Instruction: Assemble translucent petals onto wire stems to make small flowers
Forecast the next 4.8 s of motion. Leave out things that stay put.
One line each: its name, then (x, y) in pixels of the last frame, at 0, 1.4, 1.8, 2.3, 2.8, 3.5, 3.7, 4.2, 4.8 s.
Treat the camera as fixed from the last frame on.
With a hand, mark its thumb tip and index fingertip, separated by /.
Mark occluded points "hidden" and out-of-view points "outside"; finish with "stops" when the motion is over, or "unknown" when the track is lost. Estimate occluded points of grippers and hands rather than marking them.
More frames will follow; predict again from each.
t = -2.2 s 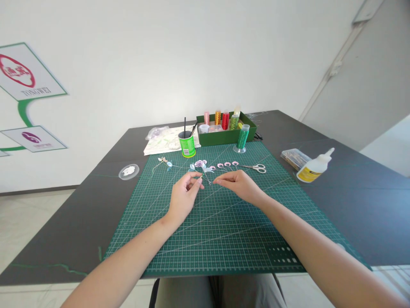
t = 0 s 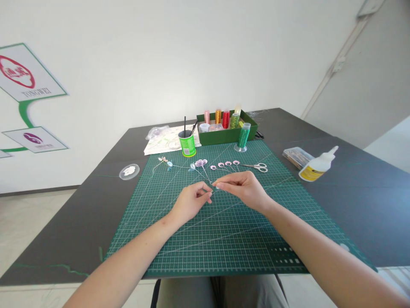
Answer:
pale blue petal sprig on a metal stem: (216, 187) (234, 210) (232, 201) (224, 188) (207, 170) (201, 165) (199, 165) (201, 166) (209, 174)
left hand: (212, 193)/(212, 196) (223, 213)/(224, 216) (219, 204)/(221, 206) (213, 193)/(214, 192) (200, 179)/(202, 174) (198, 176)/(200, 172) (197, 175)/(198, 171) (199, 177)/(201, 173) (209, 184)/(211, 179)
right hand: (216, 184)/(212, 187) (220, 174)/(217, 176) (222, 172)/(219, 174) (219, 176)/(216, 179) (217, 179)/(217, 183) (243, 158)/(243, 163) (259, 152)/(257, 157) (256, 155)/(254, 147) (212, 184)/(206, 180)

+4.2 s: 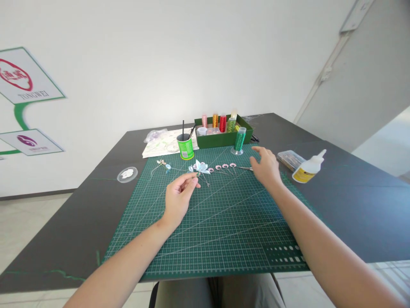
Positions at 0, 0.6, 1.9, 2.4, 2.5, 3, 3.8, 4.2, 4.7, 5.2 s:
pale blue petal sprig on a metal stem: (200, 169) (208, 176) (220, 196) (226, 203) (226, 202) (221, 188) (200, 171) (199, 171) (204, 173) (209, 177)
left hand: (197, 179)/(199, 175) (207, 186)/(209, 181) (212, 201)/(217, 202) (217, 207)/(222, 210) (217, 207)/(222, 210) (212, 196)/(215, 197) (200, 179)/(200, 178) (199, 179)/(200, 175) (203, 181)/(204, 178) (207, 185)/(209, 182)
right hand: (252, 158)/(250, 150) (210, 185)/(204, 181) (217, 182)/(212, 185) (217, 176)/(212, 178) (218, 176)/(212, 177) (216, 181)/(211, 182) (214, 188)/(211, 191) (216, 180)/(213, 186) (226, 170)/(221, 169) (210, 185)/(203, 187)

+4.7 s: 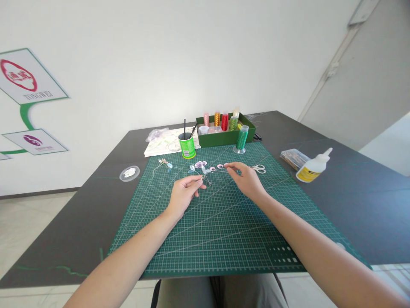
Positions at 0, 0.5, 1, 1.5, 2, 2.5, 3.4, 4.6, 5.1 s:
pale blue petal sprig on a metal stem: (205, 172) (210, 177) (204, 171) (185, 159) (207, 171) (203, 171) (226, 199) (204, 172) (184, 160)
left hand: (204, 181)/(205, 177) (208, 185)/(211, 182) (202, 179)/(203, 175) (187, 168)/(186, 163) (205, 181)/(207, 178) (203, 180)/(203, 177) (218, 204)/(219, 209) (202, 180)/(201, 180) (186, 169)/(184, 168)
right hand: (228, 169)/(223, 168) (211, 185)/(204, 187) (226, 171)/(224, 177) (263, 154)/(260, 156) (211, 182)/(202, 179) (211, 184)/(203, 185) (217, 177)/(211, 181) (214, 186)/(209, 190) (230, 166)/(227, 170)

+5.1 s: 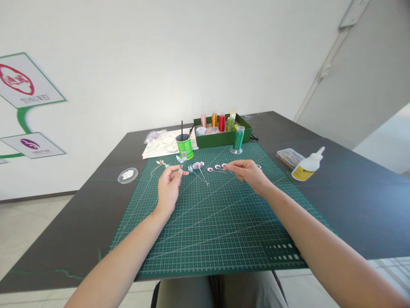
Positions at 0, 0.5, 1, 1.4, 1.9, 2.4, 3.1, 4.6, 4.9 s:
pale blue petal sprig on a metal stem: (181, 161) (177, 158) (197, 169) (200, 172) (208, 180) (223, 201) (220, 188) (189, 165) (190, 166)
left hand: (183, 170)/(182, 168) (180, 168)/(179, 166) (198, 178)/(197, 178) (201, 180)/(200, 179) (204, 188)/(205, 189) (214, 208)/(217, 212) (210, 198)/(212, 199) (190, 172)/(189, 173) (192, 174)/(191, 174)
right hand: (227, 166)/(224, 171) (262, 157)/(258, 157) (216, 178)/(206, 173) (208, 183)/(201, 181) (213, 183)/(205, 188) (215, 181)/(207, 185) (215, 182)/(211, 187) (252, 157)/(251, 160) (257, 159)/(253, 152)

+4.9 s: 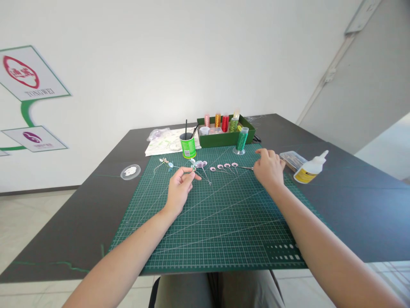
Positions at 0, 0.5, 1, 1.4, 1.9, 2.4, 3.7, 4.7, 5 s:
pale blue petal sprig on a metal stem: (194, 164) (205, 170) (205, 171) (214, 188) (228, 202) (233, 208) (204, 170) (213, 177) (212, 175)
left hand: (196, 172)/(194, 172) (205, 178)/(204, 179) (205, 178)/(204, 179) (210, 193)/(212, 196) (217, 206)/(222, 210) (222, 212)/(225, 215) (203, 178)/(201, 176) (212, 185)/(211, 185) (212, 185)/(210, 186)
right hand: (260, 160)/(256, 153) (216, 177)/(208, 176) (213, 183)/(211, 188) (214, 186)/(213, 192) (222, 175)/(218, 177) (219, 176)/(215, 176) (218, 180)/(215, 183) (212, 180)/(206, 182) (209, 183)/(207, 182)

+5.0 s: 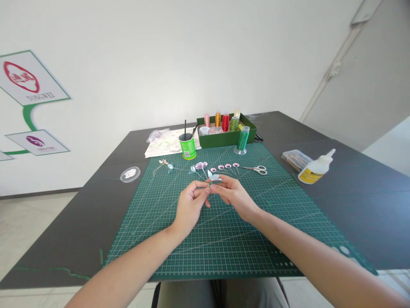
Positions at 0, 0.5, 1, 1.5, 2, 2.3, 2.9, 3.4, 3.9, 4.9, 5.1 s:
pale blue petal sprig on a metal stem: (212, 178) (216, 176) (220, 173) (221, 172) (225, 169) (228, 166) (211, 183) (210, 179) (213, 182) (227, 192) (219, 182)
left hand: (212, 188)/(210, 189) (216, 190)/(217, 194) (213, 190)/(221, 190) (210, 192)/(216, 196) (211, 192)/(213, 199) (208, 190)/(211, 199) (212, 187)/(216, 186) (208, 186)/(209, 187) (208, 189)/(210, 192) (219, 199)/(219, 201) (213, 192)/(214, 193)
right hand: (209, 186)/(207, 185) (213, 182)/(218, 185) (217, 178)/(222, 181) (218, 176)/(223, 180) (223, 172)/(228, 176) (226, 169)/(231, 174) (209, 188)/(214, 192) (208, 185)/(210, 190) (211, 195)/(208, 198) (217, 182)/(214, 185) (215, 184)/(217, 191)

